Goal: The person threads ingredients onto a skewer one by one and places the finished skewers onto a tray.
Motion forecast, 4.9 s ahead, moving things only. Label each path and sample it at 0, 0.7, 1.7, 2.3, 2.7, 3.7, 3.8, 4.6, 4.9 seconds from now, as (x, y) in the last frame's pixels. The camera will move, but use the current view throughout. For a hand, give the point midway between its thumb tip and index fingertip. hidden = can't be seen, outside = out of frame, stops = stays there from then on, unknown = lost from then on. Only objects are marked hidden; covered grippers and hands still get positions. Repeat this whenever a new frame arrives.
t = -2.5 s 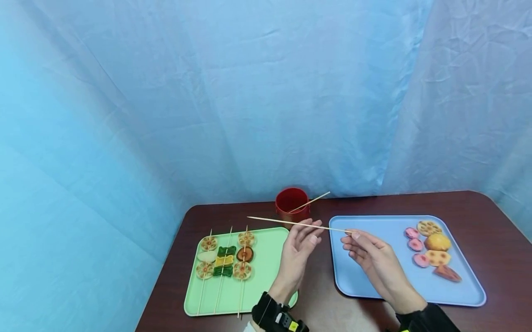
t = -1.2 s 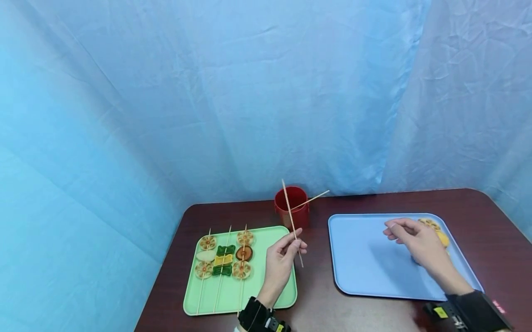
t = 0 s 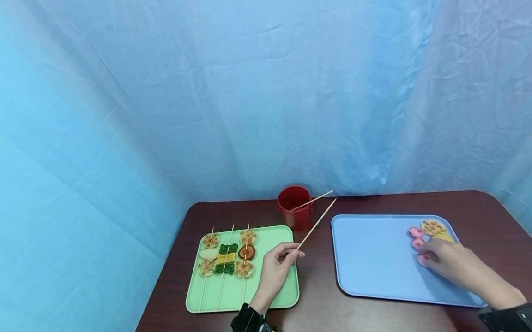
bamboo skewer: (308, 235) (305, 236) (318, 243) (325, 250) (329, 251) (331, 254) (332, 255) (338, 248) (341, 247)
pink meatball: (422, 259) (421, 258) (391, 230) (373, 225) (371, 224) (369, 223) (369, 223) (357, 224) (353, 227)
left hand: (300, 247) (298, 248) (307, 255) (313, 261) (315, 261) (318, 268) (320, 269) (331, 262) (336, 262)
right hand: (420, 257) (418, 254) (388, 228) (375, 219) (374, 218) (367, 218) (368, 217) (355, 221) (350, 224)

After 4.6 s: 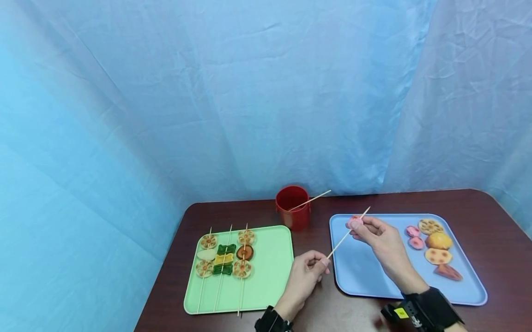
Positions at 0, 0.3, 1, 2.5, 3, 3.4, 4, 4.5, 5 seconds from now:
bamboo skewer: (337, 247) (339, 246) (338, 241) (325, 245) (323, 245) (323, 245) (325, 246) stops
pink meatball: (355, 223) (351, 227) (338, 238) (322, 248) (320, 249) (320, 250) (322, 250) stops
pink meatball: (416, 243) (416, 243) (416, 243) (416, 243) (413, 243) (406, 240) (396, 237) (379, 236) (373, 230)
left hand: (330, 262) (334, 262) (335, 255) (321, 257) (319, 258) (320, 259) (321, 260) (320, 262) (320, 264)
right hand: (353, 220) (348, 224) (336, 234) (408, 229) (413, 236) (413, 237) (390, 236) (376, 237) (376, 222)

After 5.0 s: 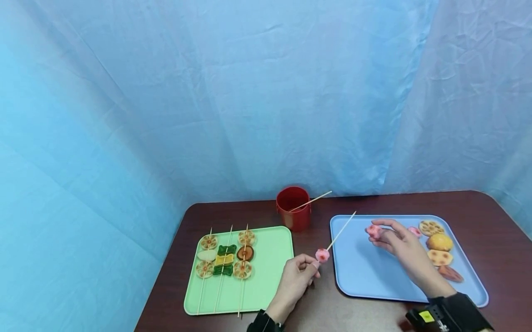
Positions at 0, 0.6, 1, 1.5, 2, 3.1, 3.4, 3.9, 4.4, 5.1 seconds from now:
bamboo skewer: (327, 250) (335, 258) (335, 258) (335, 258) (337, 252) (333, 250) (331, 249) (328, 250) stops
pink meatball: (374, 231) (375, 219) (374, 218) (364, 222) (351, 232) (337, 244) (334, 244) stops
right hand: (377, 223) (376, 213) (374, 213) (364, 217) (352, 226) (351, 231) (375, 223) (401, 217) (405, 228) (403, 229)

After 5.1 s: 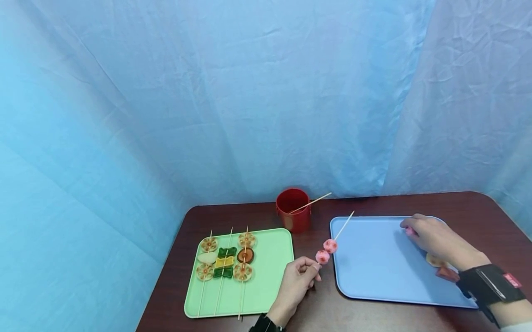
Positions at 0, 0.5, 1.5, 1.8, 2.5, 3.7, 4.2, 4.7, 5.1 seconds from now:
bamboo skewer: (327, 252) (328, 252) (328, 254) (331, 255) (333, 261) stops
pink meatball: (322, 257) (324, 258) (323, 260) (326, 261) (328, 266) stops
pink meatball: (330, 246) (331, 247) (332, 248) (335, 250) (338, 256) (337, 254) (338, 255) stops
pink meatball: (411, 231) (403, 233) (373, 237) (375, 230) (373, 217) (359, 228) (358, 232) (355, 237) (354, 239)
left hand: (321, 268) (322, 268) (322, 269) (324, 271) (325, 276) (326, 275) stops
right hand: (403, 230) (399, 232) (371, 231) (374, 225) (373, 215) (358, 224) (359, 229) (356, 234) (355, 237)

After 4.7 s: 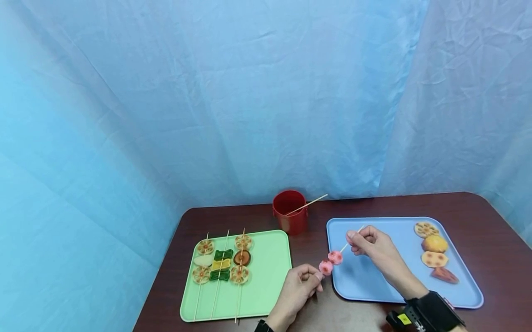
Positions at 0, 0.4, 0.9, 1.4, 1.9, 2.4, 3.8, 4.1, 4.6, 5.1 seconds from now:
bamboo skewer: (331, 262) (334, 261) (334, 264) (335, 265) (335, 260) (334, 260) (281, 258) (275, 262) (261, 269) (255, 271)
pink meatball: (326, 267) (328, 267) (328, 269) (330, 271) (330, 266) (329, 265) (279, 263) (271, 267) (261, 269) (255, 271)
pink meatball: (335, 257) (338, 257) (338, 259) (339, 260) (339, 254) (339, 254) (285, 251) (277, 255) (263, 257) (256, 260)
pink meatball: (352, 238) (351, 240) (352, 244) (352, 245) (347, 243) (347, 243) (290, 239) (282, 243) (265, 245) (257, 248)
left hand: (324, 277) (327, 276) (327, 279) (328, 280) (327, 276) (328, 275) (278, 272) (271, 278) (262, 281) (256, 283)
right hand: (352, 236) (351, 238) (351, 240) (352, 243) (348, 240) (347, 240) (364, 230) (364, 233) (363, 235) (359, 240)

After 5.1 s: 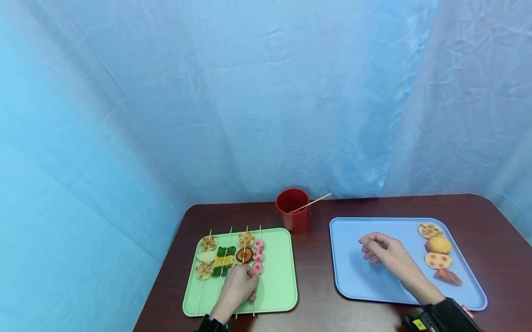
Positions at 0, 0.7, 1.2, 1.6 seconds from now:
left hand: (258, 281) (279, 246) (305, 245) (308, 246)
right hand: (362, 239) (351, 233) (335, 207) (324, 196)

